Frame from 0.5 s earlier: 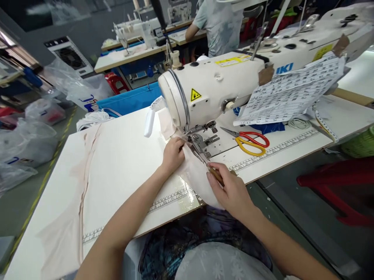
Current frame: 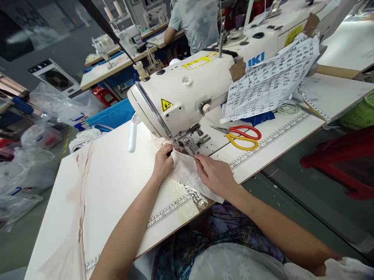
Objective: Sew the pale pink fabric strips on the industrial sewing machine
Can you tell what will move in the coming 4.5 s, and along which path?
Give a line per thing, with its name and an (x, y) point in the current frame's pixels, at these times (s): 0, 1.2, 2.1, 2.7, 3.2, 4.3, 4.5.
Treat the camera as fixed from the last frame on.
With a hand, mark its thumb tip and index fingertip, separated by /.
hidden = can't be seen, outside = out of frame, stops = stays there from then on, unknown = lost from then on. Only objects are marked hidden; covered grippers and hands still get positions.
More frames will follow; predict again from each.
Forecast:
wooden-handled awl: (195, 158) (193, 158) (192, 156) (206, 176) (223, 193) (214, 185) (213, 185)
pale pink fabric piece: (186, 170) (186, 170) (186, 170) (190, 181) (199, 186) stops
left hand: (179, 150)/(179, 154) (177, 151)/(180, 152) (177, 151)/(178, 151) (176, 158)/(186, 155) (185, 163)/(189, 154) (187, 167)/(188, 153) (189, 168)/(189, 154)
right hand: (198, 163)/(195, 158) (196, 162)/(193, 157) (196, 162)/(193, 157) (210, 180)/(205, 176) (228, 196)/(219, 192) (221, 190)/(213, 186) (219, 188)/(211, 184)

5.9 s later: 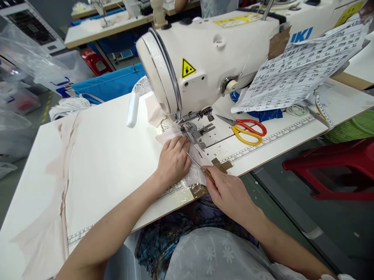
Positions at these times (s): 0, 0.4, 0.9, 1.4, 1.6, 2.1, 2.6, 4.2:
wooden-handled awl: (205, 170) (208, 172) (220, 165) (221, 165) (222, 165) (223, 163) (204, 165) (212, 160)
pale pink fabric piece: (193, 159) (192, 153) (172, 134) (170, 132) (169, 131) (167, 129) (163, 126) (174, 114)
left hand: (187, 153)/(191, 142) (188, 153)/(192, 143) (189, 156)/(192, 144) (191, 156)/(193, 144) (192, 156)/(192, 144) (190, 152)/(191, 142) (186, 149)/(187, 142) (162, 100)/(157, 97)
right hand: (208, 177)/(202, 171) (211, 176)/(203, 170) (221, 171)/(215, 166) (221, 171)/(216, 165) (221, 171)/(216, 166) (221, 169)/(217, 161) (199, 165)/(193, 160) (209, 162)/(201, 157)

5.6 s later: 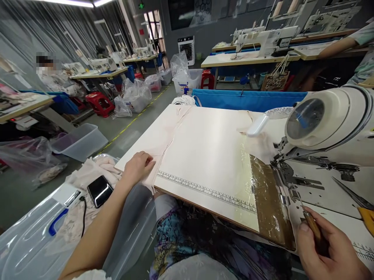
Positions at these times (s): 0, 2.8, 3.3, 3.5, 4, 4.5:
pale pink fabric piece: (155, 156) (282, 233) (282, 227) (282, 224) (291, 218) (296, 216)
left hand: (152, 160)/(151, 163) (279, 190)/(278, 173) (277, 186)/(279, 174) (279, 190)/(281, 181) (280, 192)/(281, 182) (284, 195)/(281, 182)

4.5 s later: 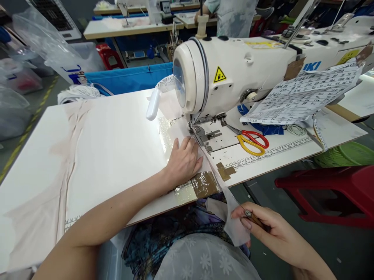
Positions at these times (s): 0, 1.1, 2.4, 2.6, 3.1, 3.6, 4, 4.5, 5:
wooden-handled awl: (250, 215) (222, 190) (232, 196) (232, 197) (229, 197) (227, 193) (238, 203) (226, 185) (206, 150)
pale pink fabric piece: (212, 170) (208, 178) (209, 174) (209, 174) (207, 171) (204, 167) (210, 171) (207, 188) (197, 162)
left hand: (202, 156)/(198, 146) (190, 146)/(195, 142) (188, 144)/(195, 139) (190, 146)/(194, 138) (196, 152)/(198, 143) (196, 153)/(198, 144) (194, 149)/(196, 143) (191, 137)/(191, 139) (193, 137)/(191, 139)
right hand: (241, 217)/(231, 220) (215, 191)/(208, 189) (226, 196)/(218, 197) (227, 197)/(219, 198) (223, 198)/(216, 199) (221, 193)/(214, 193) (230, 203)/(220, 198) (222, 187)/(210, 179) (209, 154)/(204, 148)

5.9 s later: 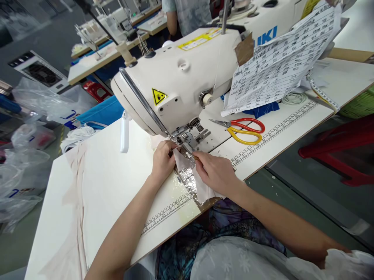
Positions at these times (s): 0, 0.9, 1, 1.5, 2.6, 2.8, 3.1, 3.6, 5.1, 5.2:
wooden-handled awl: (193, 156) (247, 218) (248, 217) (245, 207) (221, 182) (216, 181) (210, 175) (204, 168) (217, 173) (210, 165)
pale pink fabric piece: (190, 170) (209, 178) (210, 178) (211, 179) (212, 191) (210, 191) (207, 191) (202, 186) (195, 179) (192, 175)
left hand: (178, 147)/(177, 151) (183, 160)/(189, 153) (184, 161)/(189, 153) (182, 161)/(186, 151) (178, 156)/(186, 151) (176, 156)/(185, 149) (175, 156)/(185, 151) (177, 159)/(185, 154) (177, 148)/(177, 153) (177, 148)/(176, 154)
right hand: (197, 160)/(193, 155) (248, 219)/(236, 218) (246, 219)/(236, 218) (237, 212)/(230, 214) (217, 189)/(212, 189) (211, 187)/(206, 189) (206, 182)/(202, 184) (200, 173)/(195, 175) (218, 180)/(212, 185) (209, 170)/(205, 171)

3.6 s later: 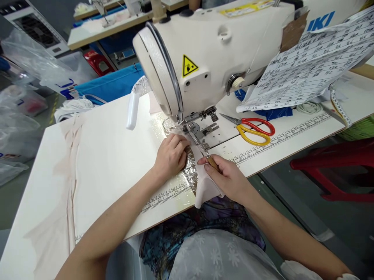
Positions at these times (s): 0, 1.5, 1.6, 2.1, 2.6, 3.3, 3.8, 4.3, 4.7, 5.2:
wooden-handled awl: (209, 159) (225, 167) (216, 158) (199, 147) (198, 148) (198, 146) (198, 145) (198, 145) (205, 155) (226, 188)
pale pink fabric piece: (204, 177) (198, 169) (196, 165) (188, 158) (188, 159) (186, 158) (186, 158) (186, 158) (191, 163) (204, 181)
left hand: (181, 147)/(190, 143) (183, 136)/(182, 142) (183, 136)/(180, 142) (185, 136)/(183, 140) (183, 137)/(181, 141) (184, 137)/(181, 140) (185, 139)/(184, 138) (185, 136)/(181, 139) (186, 139)/(190, 141) (190, 150)/(195, 142)
right hand: (205, 164)/(198, 165) (224, 173)/(217, 177) (216, 163)/(211, 163) (203, 152)/(200, 149) (202, 152)/(199, 148) (203, 152)/(199, 148) (202, 150)/(198, 146) (202, 150)/(199, 147) (211, 162)/(206, 157) (233, 194)/(221, 186)

